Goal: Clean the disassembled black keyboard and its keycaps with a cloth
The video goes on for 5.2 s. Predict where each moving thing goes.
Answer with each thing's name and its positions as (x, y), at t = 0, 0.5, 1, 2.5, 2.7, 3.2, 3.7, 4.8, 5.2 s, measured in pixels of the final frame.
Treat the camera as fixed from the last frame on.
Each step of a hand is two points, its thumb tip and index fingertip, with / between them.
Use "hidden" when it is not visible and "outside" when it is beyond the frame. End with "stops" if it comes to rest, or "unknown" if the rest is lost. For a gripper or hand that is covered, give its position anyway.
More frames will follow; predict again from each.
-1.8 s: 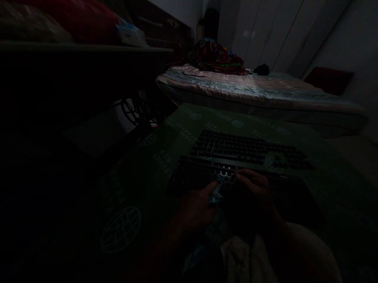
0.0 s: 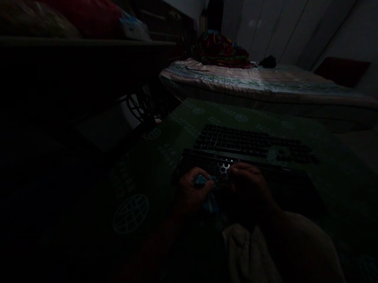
blue cleaning cloth: (207, 193) (207, 192) (207, 191) (216, 194) (215, 196) (217, 196) (219, 194) (221, 197) (220, 199)
left hand: (212, 182)/(209, 181) (211, 181)/(208, 180) (211, 181)/(210, 178) (219, 196)/(224, 183) (221, 195)/(224, 184) (219, 196)/(220, 189) (216, 199)/(219, 192) (216, 195)/(220, 191) (215, 194)/(220, 191)
right hand: (232, 171)/(230, 173) (232, 169)/(231, 171) (229, 170)/(228, 173) (226, 175)/(223, 177) (224, 180)/(222, 182) (227, 174)/(223, 175) (226, 175)/(223, 177) (230, 178)/(226, 181) (231, 177)/(228, 179)

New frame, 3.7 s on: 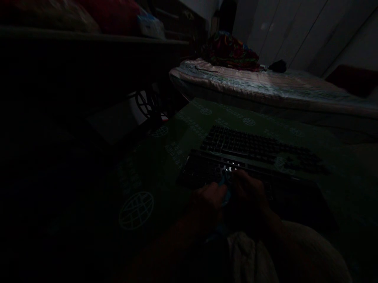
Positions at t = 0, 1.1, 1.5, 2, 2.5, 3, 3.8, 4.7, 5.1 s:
blue cleaning cloth: (224, 197) (227, 200) (226, 202) (228, 202) (227, 202) (229, 201) (232, 200) stops
left hand: (221, 202)/(225, 195) (222, 197)/(226, 195) (220, 197)/(226, 194) (223, 197)/(228, 192) (223, 199)/(229, 192) (224, 200)/(228, 196) (228, 208)/(230, 204) (226, 203)/(231, 199) (225, 200)/(230, 197)
right hand: (234, 178)/(230, 180) (238, 182)/(233, 185) (239, 181)/(235, 183) (241, 180)/(237, 186) (241, 178)/(237, 182) (242, 178)/(238, 182) (245, 179)/(240, 185) stops

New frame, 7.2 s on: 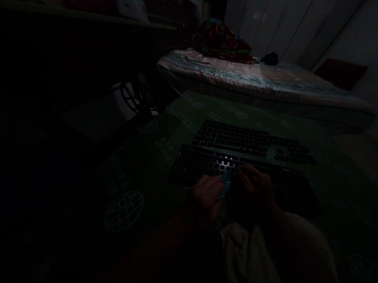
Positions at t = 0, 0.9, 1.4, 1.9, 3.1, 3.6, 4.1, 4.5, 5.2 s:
blue cleaning cloth: (225, 189) (221, 181) (221, 181) (221, 181) (224, 182) (226, 181) (227, 182) (228, 183) (229, 185)
left hand: (222, 197)/(228, 191) (229, 230)/(235, 210) unknown

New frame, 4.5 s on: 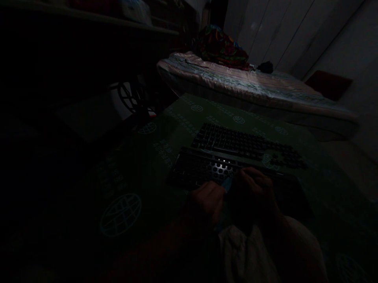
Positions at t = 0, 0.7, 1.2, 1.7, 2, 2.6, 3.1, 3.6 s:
blue cleaning cloth: (227, 186) (228, 188) (227, 188) (232, 189) (229, 188) (234, 187) (235, 191) (234, 193)
left hand: (219, 198)/(225, 199) (221, 201)/(226, 204) (222, 202)/(226, 203) (228, 209)/(233, 208) (227, 208)/(231, 208) (229, 212)/(237, 208) (234, 222)/(240, 214) (233, 223)/(238, 215)

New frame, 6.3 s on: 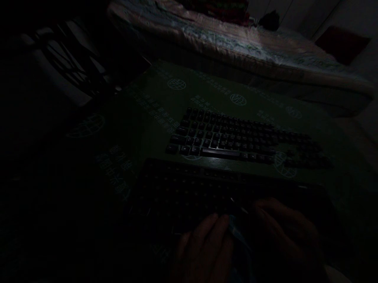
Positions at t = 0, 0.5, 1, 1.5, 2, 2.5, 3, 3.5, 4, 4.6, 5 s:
blue cleaning cloth: hidden (240, 242) (240, 243) (244, 262) (238, 265) (244, 271) (247, 274) (243, 261) (242, 253) (237, 251) (233, 254)
thin metal tool: (240, 206) (239, 205) (240, 205) (255, 210) (247, 214) (243, 208) (238, 207) (238, 205) (236, 201) (235, 199) (227, 202)
right hand: (260, 223)/(249, 213) (256, 222)/(244, 216) (257, 215)/(246, 222) (267, 208)/(265, 223) (255, 215)/(251, 224) (250, 209)/(243, 214) (245, 213)/(240, 217) (244, 211)/(238, 213) (243, 207)/(237, 211) (242, 206)/(235, 209) (233, 208)/(228, 212)

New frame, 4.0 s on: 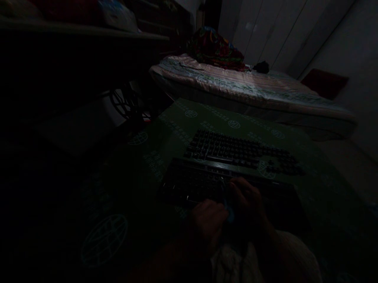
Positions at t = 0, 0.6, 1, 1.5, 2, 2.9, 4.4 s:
blue cleaning cloth: (229, 211) (223, 202) (222, 205) (222, 204) (222, 204) (222, 204) (224, 214)
thin metal tool: (227, 183) (226, 181) (221, 183) (223, 181) (222, 182) (217, 178) (220, 183)
left hand: (222, 223)/(230, 220) (214, 214)/(225, 209) (213, 214)/(223, 211) (215, 215)/(224, 212) (215, 214)/(223, 212) (217, 216)/(223, 214) (221, 225)/(226, 225)
right hand: (230, 186)/(227, 191) (229, 184)/(226, 189) (224, 185)/(222, 190) (226, 184)/(223, 190) (226, 183)/(224, 190) (226, 182)/(217, 186) (226, 185)/(221, 191)

